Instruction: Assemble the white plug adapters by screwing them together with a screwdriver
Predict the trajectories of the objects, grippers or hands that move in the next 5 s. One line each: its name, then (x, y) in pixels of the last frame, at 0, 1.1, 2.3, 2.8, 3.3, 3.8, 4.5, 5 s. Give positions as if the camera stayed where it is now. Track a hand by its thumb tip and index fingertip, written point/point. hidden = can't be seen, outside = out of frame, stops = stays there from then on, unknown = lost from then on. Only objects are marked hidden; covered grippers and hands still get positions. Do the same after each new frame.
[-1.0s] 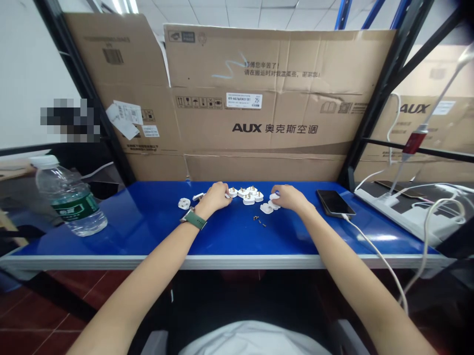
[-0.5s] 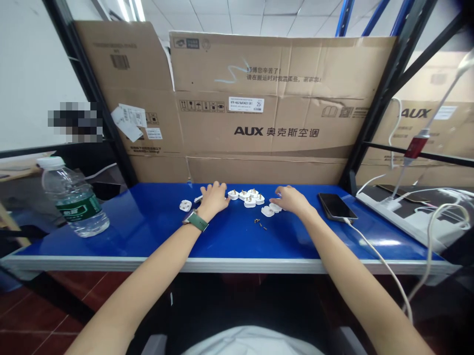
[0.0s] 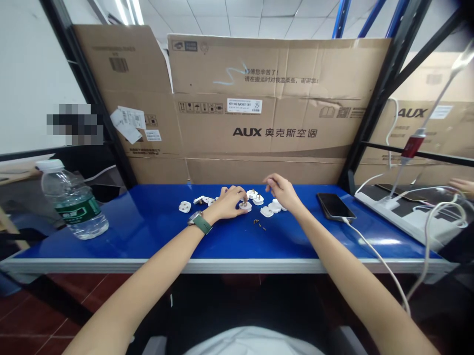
small screwdriver: (270, 189) (252, 195) (250, 195) stops
left hand: (247, 210)/(246, 203) (250, 222)/(248, 211) stops
right hand: (269, 180)/(265, 184) (257, 191)/(253, 190) (255, 189)/(252, 187) (255, 187)/(246, 187) (247, 184)/(241, 178) (246, 187)/(240, 179) (247, 184)/(239, 178) (244, 190)/(239, 184)

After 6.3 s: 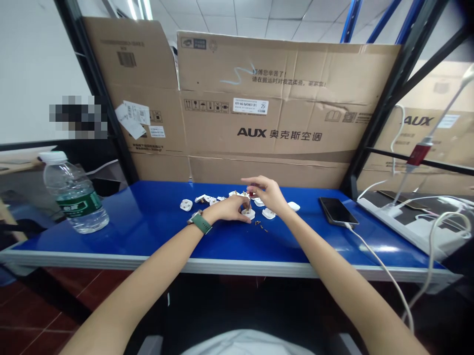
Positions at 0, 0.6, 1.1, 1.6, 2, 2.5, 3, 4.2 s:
white plug adapter base: (249, 214) (249, 214) (249, 214) (249, 215) (249, 215) (246, 213) (245, 212) (245, 197)
left hand: (251, 223)/(249, 212) (251, 223)/(249, 212) (251, 224)/(250, 211) (252, 224)/(248, 212) (251, 225)/(248, 213) (250, 224)/(247, 214) (247, 218)/(249, 210) (247, 204)/(246, 193)
right hand: (249, 188)/(243, 180) (251, 192)/(245, 180) (256, 185)/(252, 177) (250, 208)/(249, 209) (250, 212)/(248, 212) (249, 214)/(249, 211) (262, 220)/(258, 223) (265, 196)/(269, 202)

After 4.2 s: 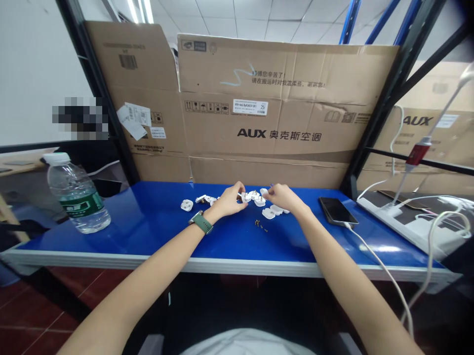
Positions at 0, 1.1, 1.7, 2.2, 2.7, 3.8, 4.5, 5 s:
small screwdriver: hidden hidden (270, 188) (250, 194) stops
white plug adapter cover: (265, 193) (271, 204) hidden hidden hidden hidden hidden hidden
white plug adapter base: hidden (246, 198) (244, 199) (246, 210) stops
left hand: (248, 204)/(247, 193) (234, 198)/(239, 188) (249, 204)/(246, 196) (251, 220)/(248, 210) stops
right hand: (265, 196)/(270, 202) (268, 186)/(263, 177) (266, 173)/(262, 171) (250, 188)/(250, 188) (252, 186)/(246, 183) (253, 188)/(244, 182) (251, 191)/(241, 191) (247, 189)/(242, 185)

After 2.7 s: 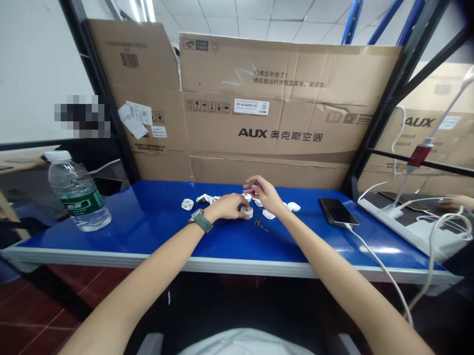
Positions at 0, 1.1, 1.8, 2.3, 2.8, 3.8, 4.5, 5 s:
right hand: (252, 186)/(246, 183) (253, 187)/(245, 182) (252, 191)/(241, 191) (248, 189)/(243, 185) (250, 185)/(243, 181) (252, 186)/(248, 181) (255, 190)/(248, 179) (254, 190)/(249, 183)

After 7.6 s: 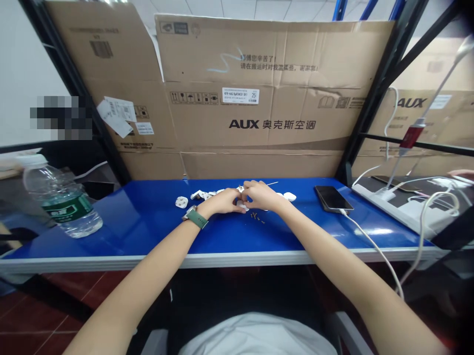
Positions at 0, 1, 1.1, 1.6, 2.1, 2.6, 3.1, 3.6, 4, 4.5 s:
small screwdriver: (271, 183) hidden hidden hidden hidden (292, 185) (293, 189) (271, 187) (247, 184) (243, 189)
white plug adapter base: (242, 205) (241, 205) (241, 204) (242, 181) (241, 186) (235, 195) (227, 194) hidden hidden hidden
white plug adapter cover: hidden hidden hidden (245, 177) (248, 181) (259, 193) (262, 198) hidden hidden hidden
white plug adapter: hidden hidden hidden hidden hidden (242, 190) (242, 190) (238, 195) (242, 204) (242, 205)
left hand: (247, 212)/(244, 206) (246, 211)/(245, 203) (245, 210)/(244, 204) (248, 187)/(242, 178) (248, 195)/(243, 184) (241, 202)/(238, 194) (233, 197)/(233, 190) (239, 199)/(237, 193) (242, 208)/(244, 200) (244, 211)/(241, 206)
right hand: (245, 204)/(247, 203) (258, 212)/(255, 216) (256, 210)/(254, 213) (248, 185)/(247, 184) (252, 187)/(246, 173) (260, 200)/(256, 191) (260, 203)/(257, 197) (258, 183)/(253, 177) (250, 174)/(251, 175) (243, 183)/(244, 182)

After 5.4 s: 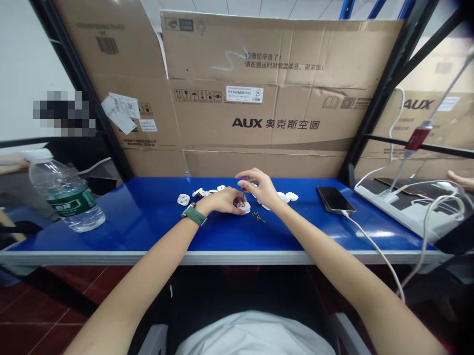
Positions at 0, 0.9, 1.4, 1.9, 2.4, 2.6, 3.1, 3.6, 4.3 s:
small screwdriver: (244, 191) (243, 189) (245, 189) (245, 189) (246, 187) (248, 183) (257, 192) stops
left hand: (244, 213)/(245, 207) (244, 215)/(244, 206) (244, 214)/(244, 206) (244, 214)/(243, 207) (244, 214)/(244, 207) (244, 214)/(245, 206) (241, 210)/(243, 203) (240, 209)/(243, 202) (245, 208)/(248, 197)
right hand: (240, 182)/(236, 179) (245, 180)/(233, 170) (246, 180)/(235, 168) (244, 182)/(236, 172) (248, 181)/(238, 171) (251, 176)/(243, 167) (256, 179)/(249, 171) (249, 186)/(249, 180) (249, 182)/(253, 178)

